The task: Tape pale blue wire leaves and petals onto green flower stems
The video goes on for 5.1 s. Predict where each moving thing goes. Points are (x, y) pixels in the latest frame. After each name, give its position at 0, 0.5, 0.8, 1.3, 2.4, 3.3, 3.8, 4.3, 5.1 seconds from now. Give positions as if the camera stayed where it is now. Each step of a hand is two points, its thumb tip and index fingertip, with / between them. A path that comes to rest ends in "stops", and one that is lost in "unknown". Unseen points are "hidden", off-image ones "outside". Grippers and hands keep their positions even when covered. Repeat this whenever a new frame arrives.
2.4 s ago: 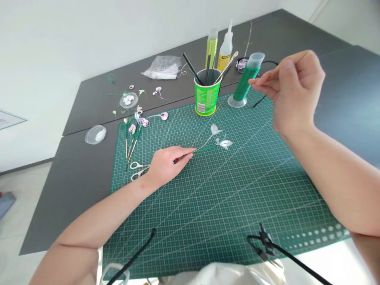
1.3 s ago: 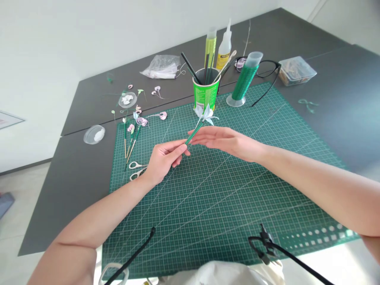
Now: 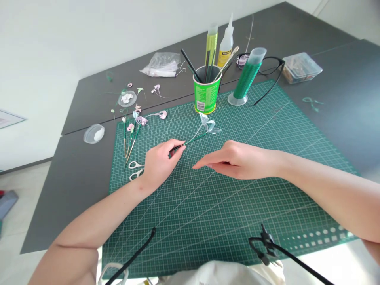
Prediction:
green stem with pale blue leaves: (197, 137) (192, 136) (200, 149) (216, 167) (200, 144) (193, 138) (208, 159) (227, 187) (220, 164)
left hand: (183, 147)/(184, 145) (179, 143)/(180, 142) (188, 153)/(188, 151) (200, 169)/(201, 167) (190, 155)/(189, 154) (188, 149)/(185, 149) (197, 168)/(200, 167) (206, 188)/(211, 187) (195, 169)/(197, 169)
right hand: (211, 164)/(194, 172) (215, 170)/(196, 179) (218, 155)/(198, 160) (223, 138)/(201, 139) (219, 141)/(205, 147) (224, 189)/(213, 199) (224, 167)/(201, 169) (216, 139)/(197, 138) (214, 145)/(202, 146)

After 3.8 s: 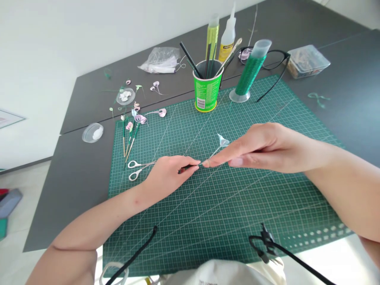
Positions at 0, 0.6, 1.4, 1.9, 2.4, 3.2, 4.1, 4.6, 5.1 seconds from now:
green stem with pale blue leaves: (209, 158) (228, 188) (221, 165) (191, 129) (192, 129) (203, 141) (227, 177) (226, 173) (210, 148)
left hand: (197, 167)/(201, 167) (207, 188)/(212, 187) (195, 169)/(197, 170) (183, 142)/(183, 138) (185, 142)/(185, 141) (192, 153)/(191, 152) (211, 183)/(204, 183) (205, 178)/(202, 177) (193, 159)/(189, 159)
right hand: (226, 169)/(201, 170) (217, 138)/(197, 137) (215, 144)/(202, 145) (216, 165)/(202, 164) (217, 170)/(204, 168) (206, 151)/(189, 138) (198, 163)/(200, 161) (200, 158)/(203, 159) (201, 159)/(197, 161)

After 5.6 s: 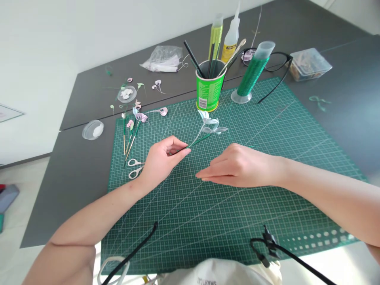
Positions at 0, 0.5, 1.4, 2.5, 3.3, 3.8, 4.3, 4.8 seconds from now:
green stem with pale blue leaves: (199, 140) (211, 170) (226, 181) (196, 133) (202, 149) (214, 165) (222, 175) (208, 148)
left hand: (193, 151)/(186, 151) (200, 175)/(198, 177) (201, 183)/(202, 184) (188, 145)/(188, 143) (191, 156)/(192, 154) (197, 167)/(198, 166) (202, 176)/(201, 173) (192, 158)/(190, 158)
right hand: (206, 175)/(198, 178) (221, 163)/(205, 164) (212, 143)/(202, 145) (215, 183)/(206, 187) (219, 177)/(197, 179) (217, 146)/(198, 145) (212, 142)/(200, 142) (211, 149)/(202, 151)

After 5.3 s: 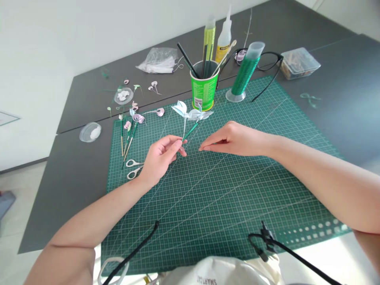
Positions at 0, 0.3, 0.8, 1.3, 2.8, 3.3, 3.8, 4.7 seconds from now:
green stem with pale blue leaves: (189, 131) (177, 124) (162, 114) (202, 151) (198, 139) (196, 144) (200, 148) (200, 149)
left hand: (183, 141)/(185, 144) (177, 133)/(178, 137) (163, 122)/(165, 125) (189, 153)/(193, 155) (189, 147)/(192, 154) (190, 151)/(194, 162) (191, 154)/(196, 165) (193, 154)/(195, 164)
right hand: (206, 150)/(199, 153) (214, 129)/(208, 132) (279, 67)/(282, 73) (249, 79)/(233, 98) (203, 132)/(193, 131) (195, 147)/(193, 143) (198, 147)/(196, 148) (203, 137)/(202, 146)

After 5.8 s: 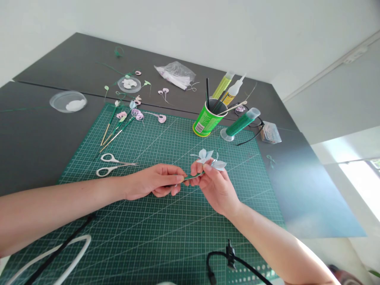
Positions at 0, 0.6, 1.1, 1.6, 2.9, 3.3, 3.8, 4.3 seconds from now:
green stem with pale blue leaves: (197, 175) (194, 170) (191, 164) (188, 156) (195, 183) (210, 186) (285, 82) (260, 101)
left hand: (188, 178)/(183, 185) (186, 174)/(184, 184) (183, 169)/(182, 177) (181, 164)/(182, 164) (182, 183)/(181, 188) (194, 185)/(190, 189) (230, 72)/(211, 120) (223, 89)/(208, 114)
right hand: (204, 164)/(201, 173) (195, 170)/(194, 167) (177, 184)/(173, 162) (189, 174)/(183, 176) (213, 180)/(202, 179) (226, 138)/(206, 129) unknown

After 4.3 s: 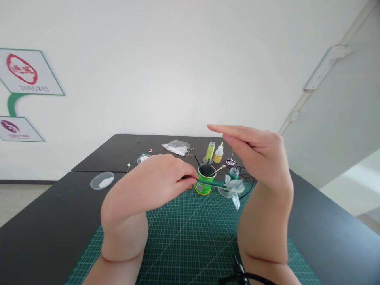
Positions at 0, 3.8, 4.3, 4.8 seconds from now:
green stem with pale blue leaves: (214, 184) (207, 131) stops
left hand: (196, 181)/(192, 193) (180, 144)/(184, 141) stops

